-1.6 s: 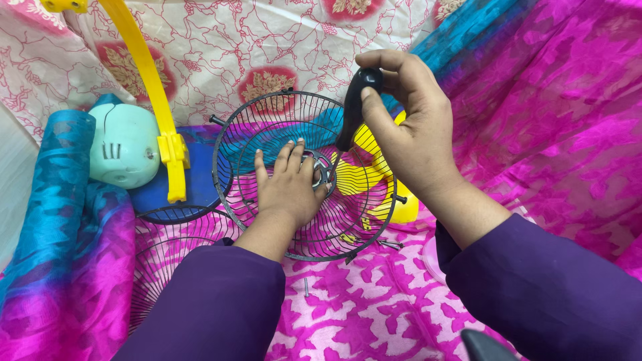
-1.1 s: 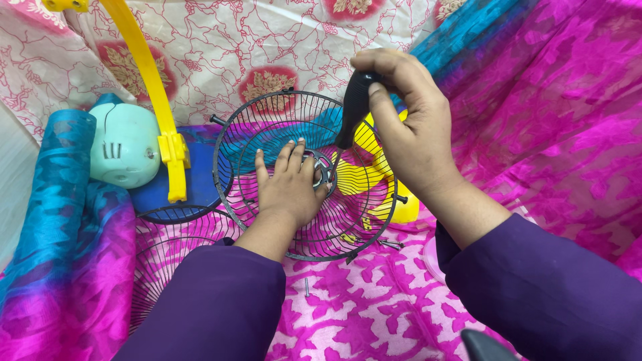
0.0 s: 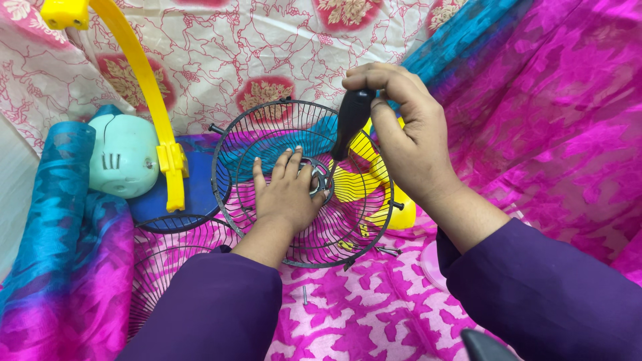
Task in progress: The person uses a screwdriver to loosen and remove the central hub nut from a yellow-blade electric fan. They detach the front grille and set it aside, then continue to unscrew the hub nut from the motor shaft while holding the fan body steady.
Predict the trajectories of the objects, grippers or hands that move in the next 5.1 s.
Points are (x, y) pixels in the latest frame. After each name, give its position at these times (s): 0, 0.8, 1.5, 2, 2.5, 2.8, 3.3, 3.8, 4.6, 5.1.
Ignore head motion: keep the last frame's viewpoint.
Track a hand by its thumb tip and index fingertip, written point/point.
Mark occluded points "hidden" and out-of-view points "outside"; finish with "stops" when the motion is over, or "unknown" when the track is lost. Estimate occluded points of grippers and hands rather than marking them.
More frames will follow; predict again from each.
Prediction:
black-handled screwdriver: (346, 133) (364, 139) (398, 162) (365, 141) (346, 135) (340, 137) (345, 140) (420, 142) (404, 205) (400, 231)
left hand: (326, 193)/(309, 169) (316, 194)/(322, 176) (314, 196)/(313, 171) (321, 198)/(319, 169) (323, 197)/(320, 175) (322, 198)/(322, 173) (323, 200)/(322, 175) (324, 200)/(314, 175) (322, 199)/(310, 180) (331, 192)/(324, 194)
right hand: (378, 106)/(357, 86) (359, 115)/(358, 93) (364, 136)/(357, 101) (352, 115)/(354, 90) (360, 106)/(356, 82) (352, 108)/(354, 87) (351, 120)/(352, 87) (482, 130)/(478, 126) (405, 233)/(411, 220) (381, 188)/(375, 165)

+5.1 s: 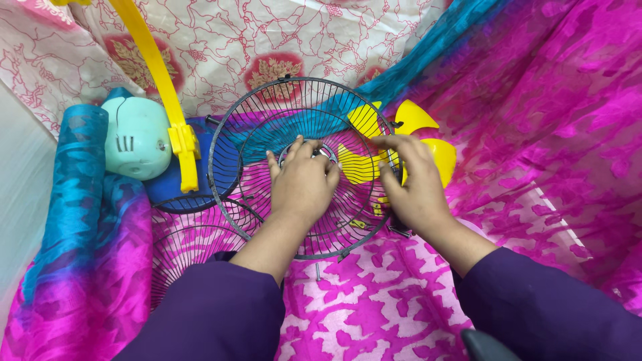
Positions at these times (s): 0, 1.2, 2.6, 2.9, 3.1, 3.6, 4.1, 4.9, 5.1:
black-handled screwdriver: (394, 217) (394, 217) (439, 160) (478, 140) (484, 134) (472, 133) (409, 135) (419, 231) (432, 229)
black wire fan grille with motor: (306, 163) (312, 165) (311, 169) (313, 156) (309, 154) (305, 164) (324, 169) stops
left hand: (334, 171)/(328, 172) (328, 189)/(328, 156) (315, 162)/(308, 153) (312, 151)/(310, 141) (304, 148)/(304, 139) (296, 154)/(306, 147) (330, 180)/(334, 153) (336, 197)/(325, 164) (338, 207)/(325, 167)
right hand: (383, 167)/(378, 143) (426, 193)/(425, 194) (478, 152)/(472, 154) (546, 116)/(524, 122) (563, 99)/(537, 104) (553, 74)/(515, 77) (442, 94)/(464, 86) (410, 219)/(385, 201) (420, 227)/(391, 191)

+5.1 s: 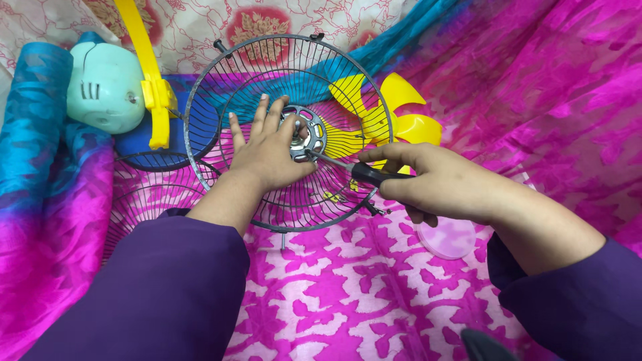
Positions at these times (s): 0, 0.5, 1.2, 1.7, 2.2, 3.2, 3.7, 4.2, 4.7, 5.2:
black-handled screwdriver: (373, 175) (369, 164) (359, 156) (355, 154) (360, 158) (345, 96) (346, 103) (330, 88) (314, 76) (312, 71)
left hand: (309, 171)/(299, 130) (314, 168)/(300, 131) (318, 152)/(307, 113) (321, 167)/(304, 110) (321, 161)/(308, 120) (320, 158)/(310, 121) (321, 157)/(310, 120) (319, 154)/(308, 117) (308, 154)/(304, 132) (302, 145)/(312, 129)
right hand: (381, 191)/(359, 155) (378, 181)/(360, 155) (367, 173)/(364, 153) (362, 168)/(362, 152) (374, 173)/(373, 158) (340, 73)/(380, 39) (346, 88)/(385, 58) (335, 62)/(352, 40) (322, 40)/(328, 14) (320, 51)/(319, 4)

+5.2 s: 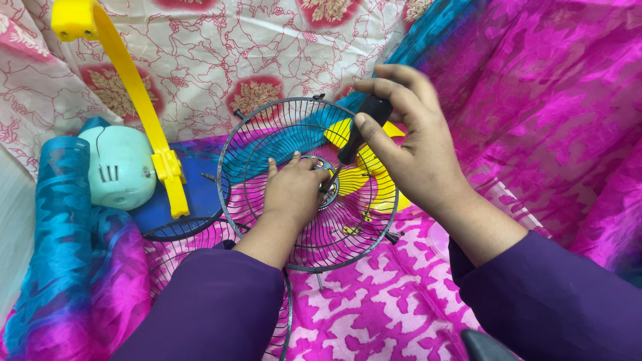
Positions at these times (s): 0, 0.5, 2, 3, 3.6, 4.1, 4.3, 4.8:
black-handled screwdriver: (357, 136) (352, 137) (353, 132) stops
right hand: (362, 119)/(361, 85) (363, 121)/(370, 86) (362, 92)/(368, 75) (373, 95)/(362, 78) (355, 103)/(362, 82) (355, 94)/(356, 74) (370, 98)/(359, 75) (359, 101)/(359, 79)

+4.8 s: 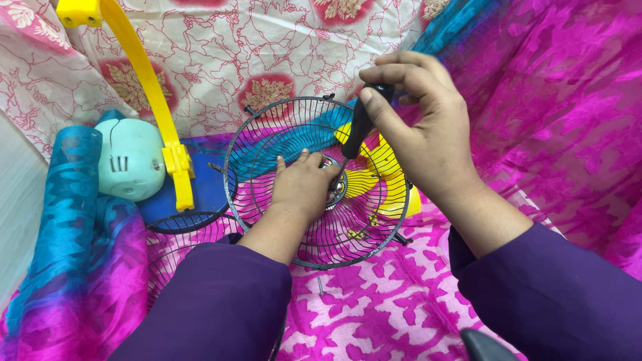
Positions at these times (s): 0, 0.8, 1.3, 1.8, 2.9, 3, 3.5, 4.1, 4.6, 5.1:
right hand: (370, 99)/(370, 75) (362, 98)/(367, 70) (364, 102)/(366, 79) (371, 99)/(369, 80) (369, 104)/(357, 80) (356, 107)/(358, 78) (362, 101)/(359, 78) (372, 93)/(365, 66) (374, 98)/(370, 68) (382, 91)/(368, 75)

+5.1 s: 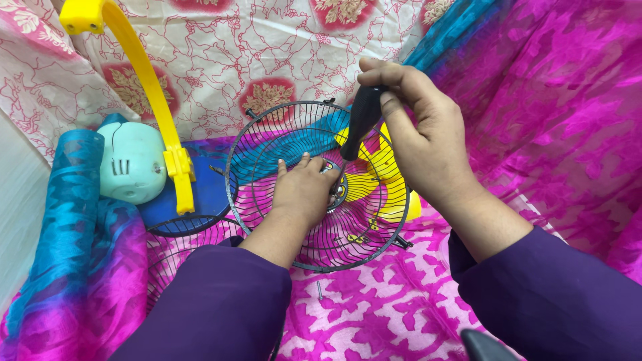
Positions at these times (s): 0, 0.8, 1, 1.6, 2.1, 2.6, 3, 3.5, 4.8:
black-handled screwdriver: (357, 130) (355, 133) (356, 137) (356, 136) (353, 142) stops
right hand: (382, 95)/(369, 79) (375, 104)/(367, 79) (358, 104)/(362, 79) (378, 110)/(363, 88) (360, 113)/(352, 89) (354, 113)/(359, 88) (363, 110)/(362, 84) (361, 109)/(358, 88) (350, 113)/(352, 91)

